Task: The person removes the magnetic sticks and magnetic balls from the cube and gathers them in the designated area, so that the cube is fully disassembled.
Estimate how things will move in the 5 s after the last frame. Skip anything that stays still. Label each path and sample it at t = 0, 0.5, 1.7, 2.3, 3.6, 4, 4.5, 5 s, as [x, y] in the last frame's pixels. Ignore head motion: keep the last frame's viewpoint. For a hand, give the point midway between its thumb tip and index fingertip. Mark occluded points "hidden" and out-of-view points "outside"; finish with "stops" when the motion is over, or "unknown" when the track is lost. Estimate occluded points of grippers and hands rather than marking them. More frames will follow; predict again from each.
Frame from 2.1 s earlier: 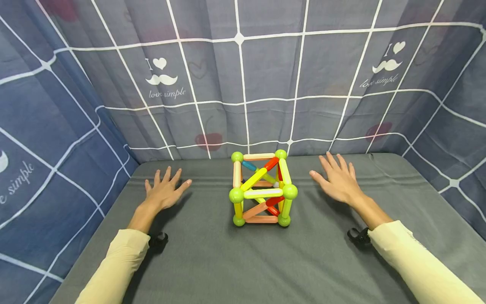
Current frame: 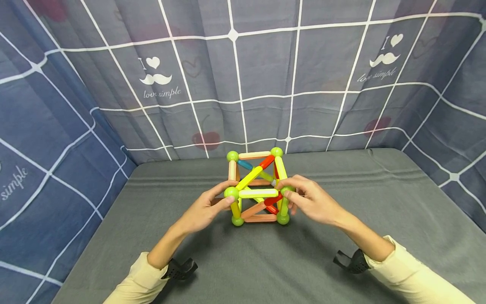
green magnetic ball: [286, 191] [288, 189] [295, 193] [312, 180] [316, 181] stops
right hand: [280, 195] [280, 190] [290, 192] [309, 182] [315, 180] [313, 163] [282, 161] [277, 164]

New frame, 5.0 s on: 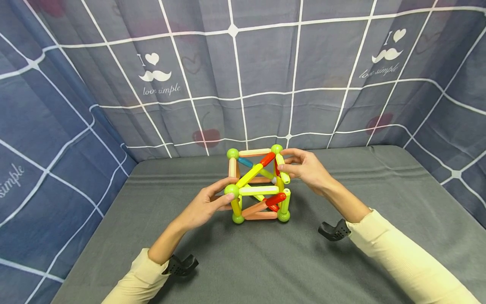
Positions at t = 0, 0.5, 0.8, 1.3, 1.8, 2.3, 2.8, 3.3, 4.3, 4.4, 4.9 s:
long lime magnetic stick: [283, 168] [283, 170] [286, 171] [300, 178] [318, 219] [327, 246] [330, 251] stops
right hand: [278, 161] [278, 162] [280, 162] [295, 169] [312, 209] [320, 237] [323, 243] [323, 243] [281, 198] [276, 196] [272, 194]

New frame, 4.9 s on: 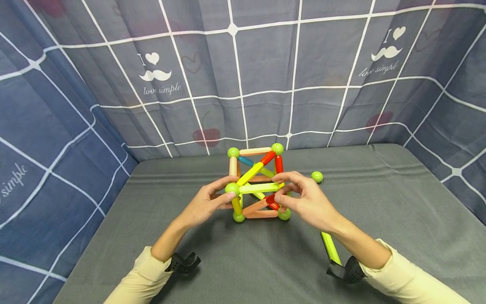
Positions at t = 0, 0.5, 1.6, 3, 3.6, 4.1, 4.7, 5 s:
long lime magnetic stick: [260, 187] [259, 186] [258, 185] [258, 187] [257, 196] [267, 197] [299, 203] [312, 211]
right hand: [272, 192] [271, 189] [269, 187] [267, 188] [265, 202] [276, 197] [306, 187] [316, 196]

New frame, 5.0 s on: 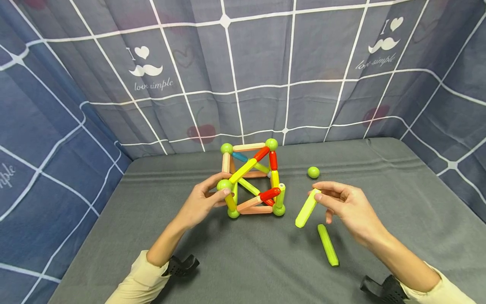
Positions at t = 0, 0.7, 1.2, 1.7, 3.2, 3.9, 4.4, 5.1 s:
long lime magnetic stick: [308, 209] [330, 224] [334, 231] [337, 237] [335, 242] stops
right hand: [311, 193] [326, 205] [329, 214] [332, 221] [329, 227] [328, 225] [301, 207] [273, 201]

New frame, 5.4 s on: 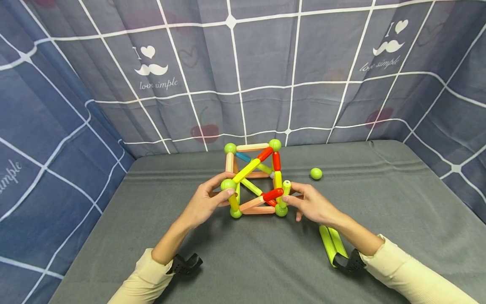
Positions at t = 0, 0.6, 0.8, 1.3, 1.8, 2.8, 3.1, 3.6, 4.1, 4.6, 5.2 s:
long lime magnetic stick: [286, 193] [288, 195] [290, 196] [297, 200] [307, 205] [342, 229] [344, 236] [345, 241] [345, 242] [349, 246] [349, 246]
right hand: [279, 200] [284, 202] [286, 202] [292, 195] [302, 199] [335, 219] [337, 227] [336, 231] [339, 229] [341, 225] [314, 207]

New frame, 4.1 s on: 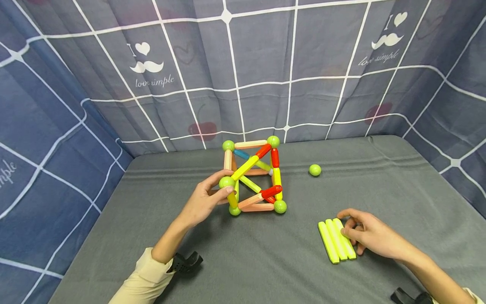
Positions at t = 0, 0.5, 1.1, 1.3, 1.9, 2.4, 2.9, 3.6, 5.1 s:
short red magnetic stick: [271, 192] [271, 192] [271, 192] [271, 192] [272, 194] [270, 193] [271, 194] [285, 193] [318, 191]
right hand: [338, 226] [340, 222] [313, 204] [295, 201] [267, 196] [264, 194] [266, 194] [280, 195] [315, 188]

